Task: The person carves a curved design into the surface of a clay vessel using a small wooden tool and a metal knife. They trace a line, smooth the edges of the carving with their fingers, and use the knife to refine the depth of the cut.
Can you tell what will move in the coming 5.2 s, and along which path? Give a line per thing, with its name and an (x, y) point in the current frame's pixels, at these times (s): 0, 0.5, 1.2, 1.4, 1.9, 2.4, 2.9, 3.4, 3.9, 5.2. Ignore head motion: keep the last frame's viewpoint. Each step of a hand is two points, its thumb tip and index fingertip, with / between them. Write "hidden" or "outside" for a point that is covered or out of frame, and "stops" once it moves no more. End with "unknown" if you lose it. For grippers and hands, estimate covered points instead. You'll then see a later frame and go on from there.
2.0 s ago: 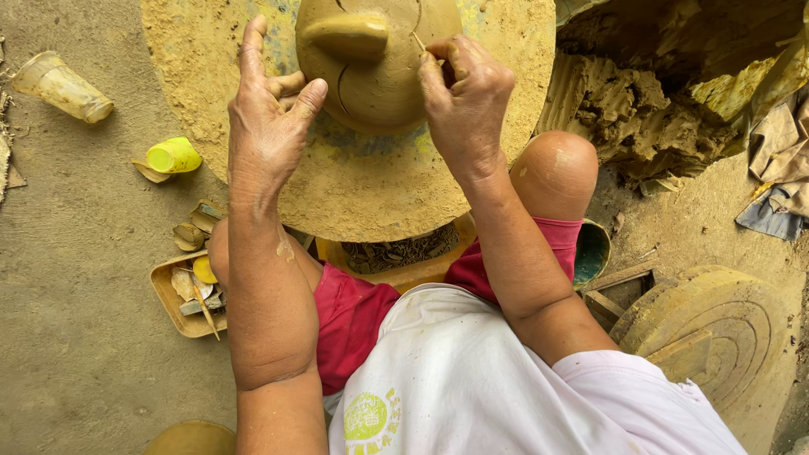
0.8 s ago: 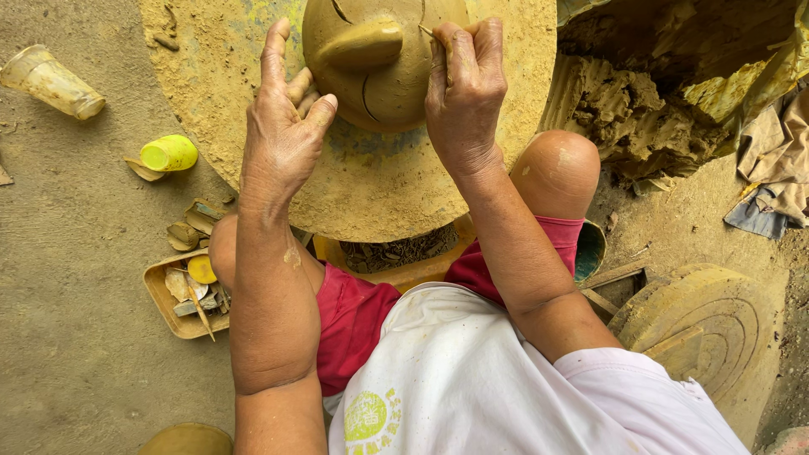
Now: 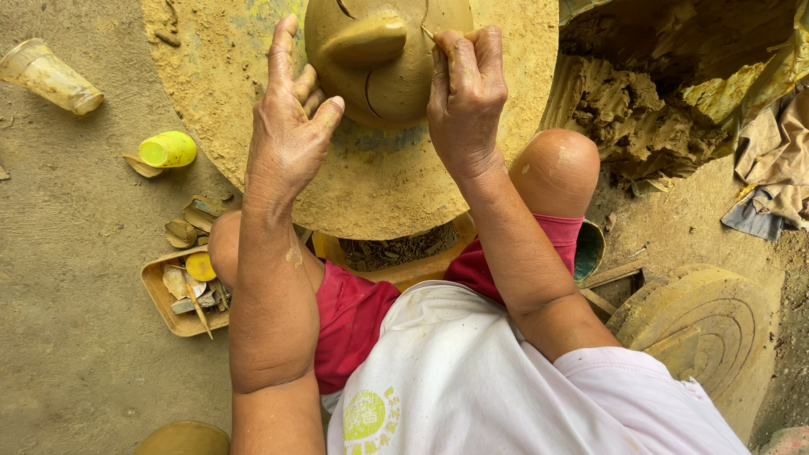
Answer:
thin pointed carving tool: (430, 35) (430, 40) (430, 45) (430, 46) (430, 48) (431, 51) (433, 65) (430, 76) (424, 85) (493, 71)
left hand: (339, 100)/(284, 15) (336, 97)/(280, 18) (314, 107)/(269, 27) (315, 100)/(268, 11) (314, 95)/(263, 14) (316, 98)/(266, 14) (319, 97)/(265, 15) (323, 103)/(271, 15) (325, 112)/(280, 12) (366, 114)/(250, 14)
right hand: (438, 44)/(441, 39) (441, 52)/(442, 45) (442, 57)/(443, 50) (444, 59)/(444, 52) (440, 63)/(443, 53) (443, 68)/(446, 57) (442, 84)/(445, 71) (437, 98)/(438, 84) (428, 110)/(431, 94) (508, 69)/(505, 71)

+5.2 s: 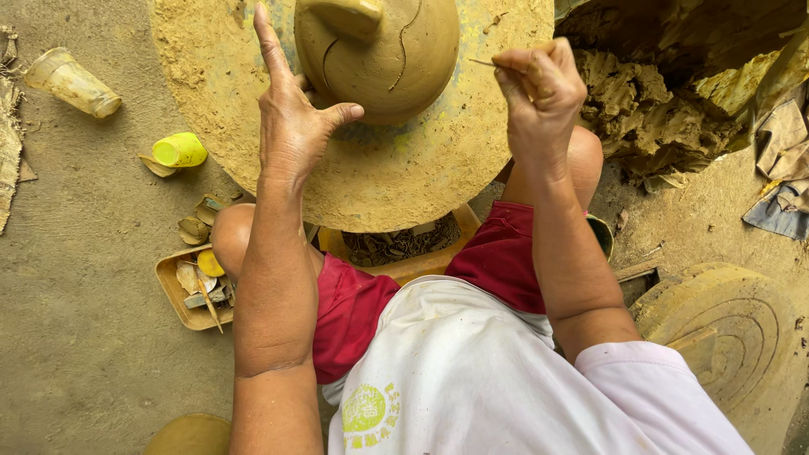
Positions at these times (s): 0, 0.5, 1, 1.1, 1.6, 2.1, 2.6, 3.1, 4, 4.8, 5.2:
thin pointed carving tool: (484, 63) (457, 11) (449, 10) (448, 10) (449, 16) (442, 23) (409, 39) (406, 39) (412, 42) (420, 42) (422, 39)
left hand: (364, 109)/(253, 13) (353, 112)/(255, 2) (344, 101)/(255, 12) (346, 102)/(255, 9) (363, 117)/outside (364, 114)/outside (361, 112)/(270, 1) (363, 108)/(267, 1) (315, 127)/(240, 4) (368, 112)/outside (364, 112)/(267, 2)
right hand: (499, 61)/(496, 63) (471, 6)/outside (457, 4)/outside (456, 3)/outside (457, 8)/(455, 9) (449, 19)/(449, 20) (421, 40)/(423, 34) (420, 40)/(421, 32) (427, 40)/(427, 37) (432, 39)/(433, 34) (435, 35)/(435, 32)

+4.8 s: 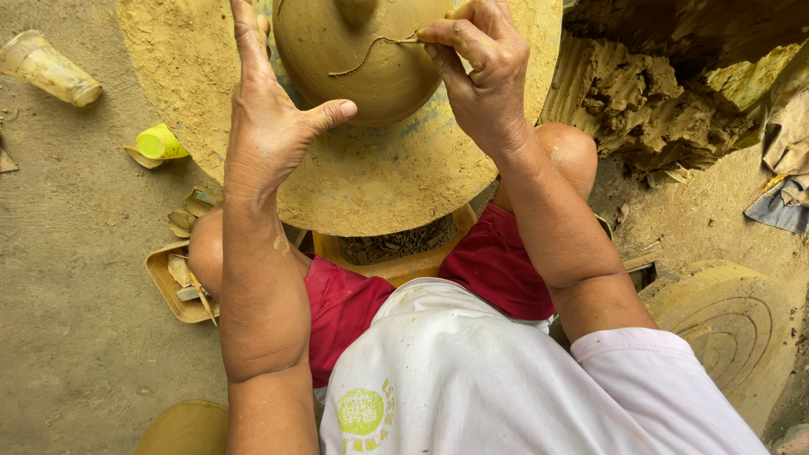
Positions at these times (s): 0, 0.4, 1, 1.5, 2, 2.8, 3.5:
thin pointed carving tool: (410, 42) (412, 38) (417, 38) (419, 36) (424, 34) (431, 25) hidden
right hand: (423, 38)/(423, 33) (426, 34)/(426, 31) (429, 35)/(431, 32) (434, 31)/(435, 27) (436, 23)/(436, 24) (442, 15)/(440, 12) outside/(476, 9)

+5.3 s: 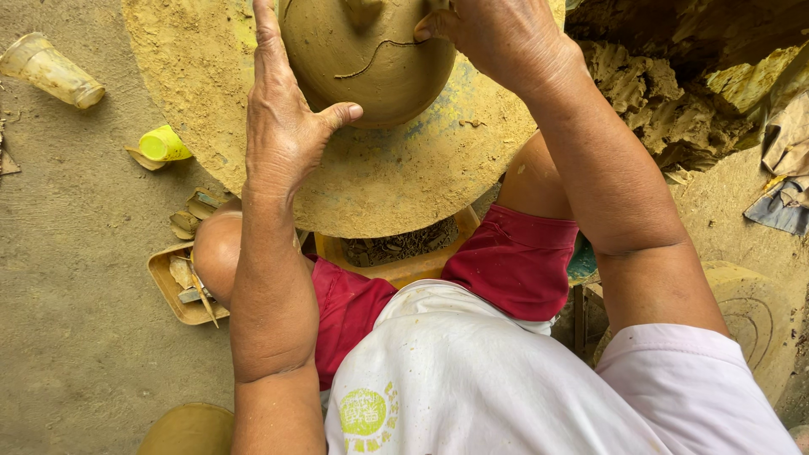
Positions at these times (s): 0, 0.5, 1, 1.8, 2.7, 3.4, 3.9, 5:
left hand: (363, 116)/outside (362, 115)/outside (335, 107)/outside (328, 85)/outside stops

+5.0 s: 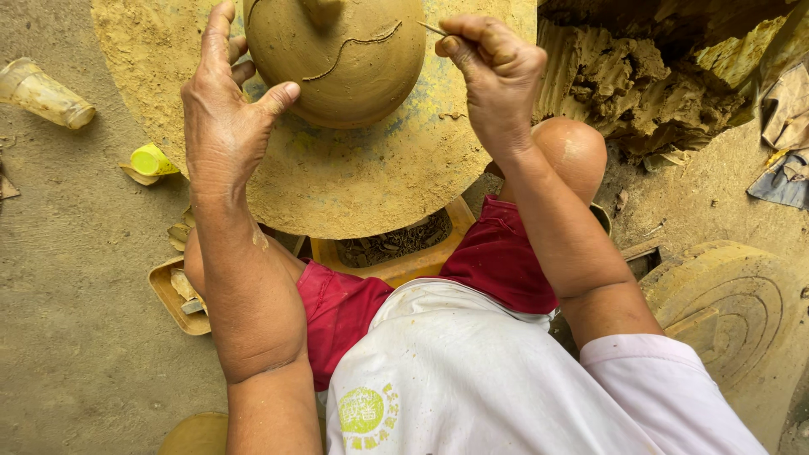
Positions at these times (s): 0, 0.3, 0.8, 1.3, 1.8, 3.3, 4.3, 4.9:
thin pointed carving tool: (434, 29) (426, 33) (413, 35) (410, 34) (410, 39) (417, 50) (426, 59) (339, 147)
left hand: (303, 94)/(232, 1) (304, 101)/(225, 5) (305, 100)/(230, 8) (304, 101)/(233, 11) (306, 102)/(234, 10) (300, 101)/(230, 11) (305, 106)/(246, 11) (284, 91)/(257, 27)
right hand: (449, 37)/(451, 24) (434, 47)/(435, 42) (426, 46)/(425, 43) (421, 45)/(421, 43) (416, 52)/(419, 48) (427, 56)/(427, 54) (438, 59)/(434, 69) (349, 162)/(346, 157)

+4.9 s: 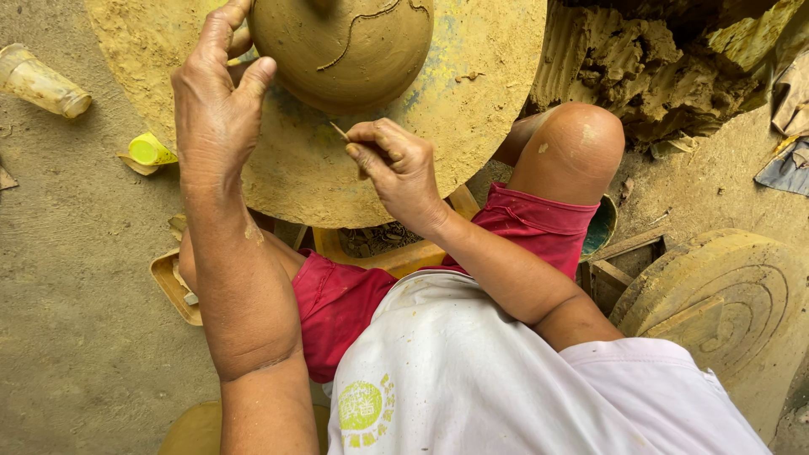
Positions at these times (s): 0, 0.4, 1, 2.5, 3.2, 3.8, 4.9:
thin pointed carving tool: (340, 131) (336, 128) (348, 104) (368, 99) (365, 96) stops
left hand: (283, 70)/outside (295, 66)/outside (309, 74)/(267, 1) (322, 86)/(262, 14) (320, 86)/(264, 15) (326, 90)/(266, 6) (317, 89)/(266, 10)
right hand: (350, 147)/(347, 142) (343, 149)/(342, 141) (351, 127)/(350, 124) (376, 120)/(377, 120) (375, 113)/(377, 117) (375, 105)/(378, 111) (380, 100)/(385, 111)

